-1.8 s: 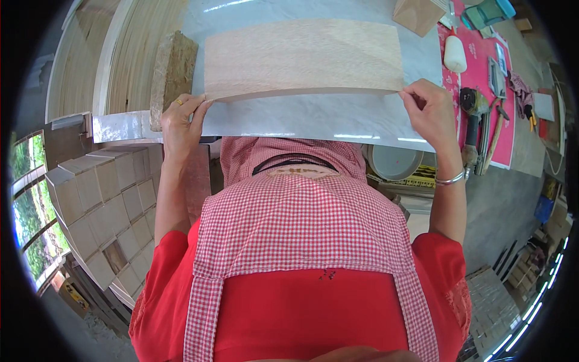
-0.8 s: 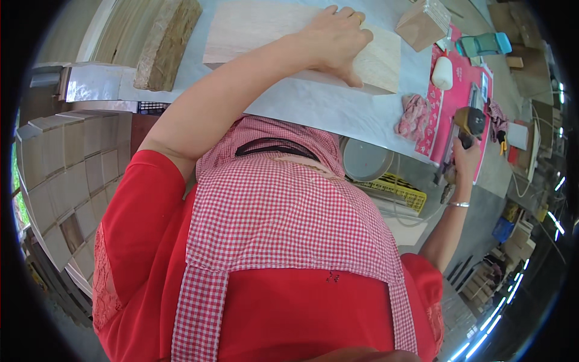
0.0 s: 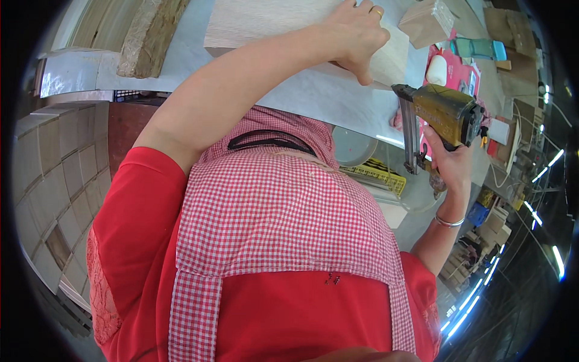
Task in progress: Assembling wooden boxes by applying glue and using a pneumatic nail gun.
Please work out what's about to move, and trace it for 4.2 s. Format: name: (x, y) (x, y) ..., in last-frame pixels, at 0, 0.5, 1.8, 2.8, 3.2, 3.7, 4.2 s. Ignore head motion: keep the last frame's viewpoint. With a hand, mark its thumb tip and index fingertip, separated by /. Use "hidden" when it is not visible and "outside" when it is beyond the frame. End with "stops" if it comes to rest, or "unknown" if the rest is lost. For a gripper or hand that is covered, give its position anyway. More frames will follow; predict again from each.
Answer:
long open wooden box: (309, 32) (311, 33) (302, 33) (300, 33) (301, 35) (296, 33) (280, 29)
yellow pneumatic nail gun: (441, 116) (435, 104) (408, 87) (410, 87) (409, 86) (408, 82) (395, 85)
left hand: (353, 63)/(360, 25) (275, 56)/outside (241, 44)/(244, 8) (241, 42)/(246, 7) (240, 43)/(247, 5) (233, 55)/(238, 14) (227, 78)/(212, 35)
right hand: (426, 127)/(433, 116) (416, 119)/(426, 107) (391, 108)/(396, 105) (387, 115)/(401, 110) (384, 117)/(402, 106) (388, 110)/(403, 90) (377, 123)/(394, 97)

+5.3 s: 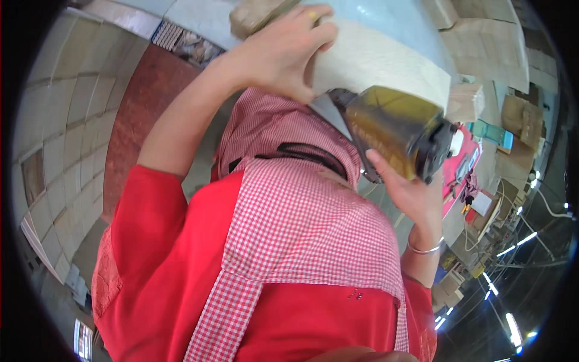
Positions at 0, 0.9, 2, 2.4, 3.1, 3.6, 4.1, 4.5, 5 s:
long open wooden box: (380, 65) (387, 91) (384, 105) (383, 99) (385, 116) (387, 114) (402, 114) (399, 115) (387, 101)
yellow pneumatic nail gun: (394, 131) (426, 208) (431, 194) (430, 195) (445, 194) (446, 192) (438, 182) (442, 185) (408, 173)
left hand: (311, 95)/(332, 44) outside outside outside (323, 123)/(350, 85) (333, 118)/(369, 79) (358, 116)/(386, 87) (357, 117)/(400, 70) (334, 119)/(347, 40)
right hand: (375, 154)/(394, 129) (410, 217)/(423, 207) (415, 202)/(424, 194) (416, 201)/(426, 193) (430, 199)/(436, 198) (428, 198)/(436, 194) (419, 190)/(431, 180) (424, 188)/(428, 186) (382, 187)/(391, 176)

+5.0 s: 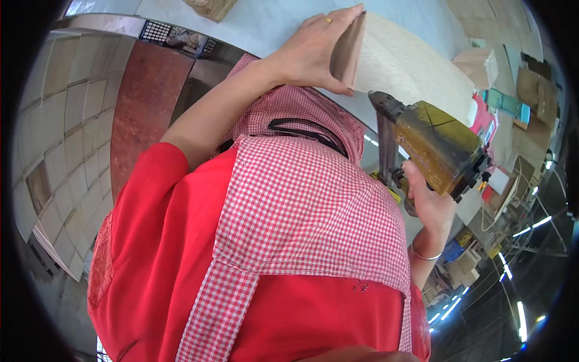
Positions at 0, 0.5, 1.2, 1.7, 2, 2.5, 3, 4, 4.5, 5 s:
long open wooden box: (407, 68) (406, 68) (395, 51) (399, 59) (401, 64) (392, 25) outside hidden (29, 201) (31, 221)
yellow pneumatic nail gun: (434, 147) (433, 148) (454, 100) (452, 93) (484, 129) (469, 164) (457, 157) hidden hidden hidden
right hand: (408, 163)/(416, 151) (399, 165)/(415, 148) (428, 122)/(437, 109) (428, 114)/(436, 105) (466, 136)/(468, 136) (453, 178)/(469, 176) (451, 163)/(460, 165) (466, 65)/(474, 68) (462, 56)/(470, 62) (437, 52)/(446, 55)

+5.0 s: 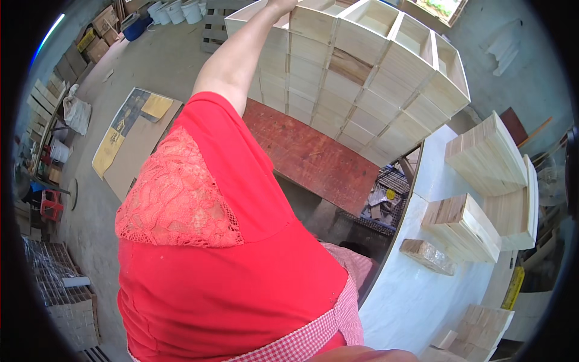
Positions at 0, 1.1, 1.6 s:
left hand: outside (311, 54)/(297, 28) (319, 58)/(304, 34)

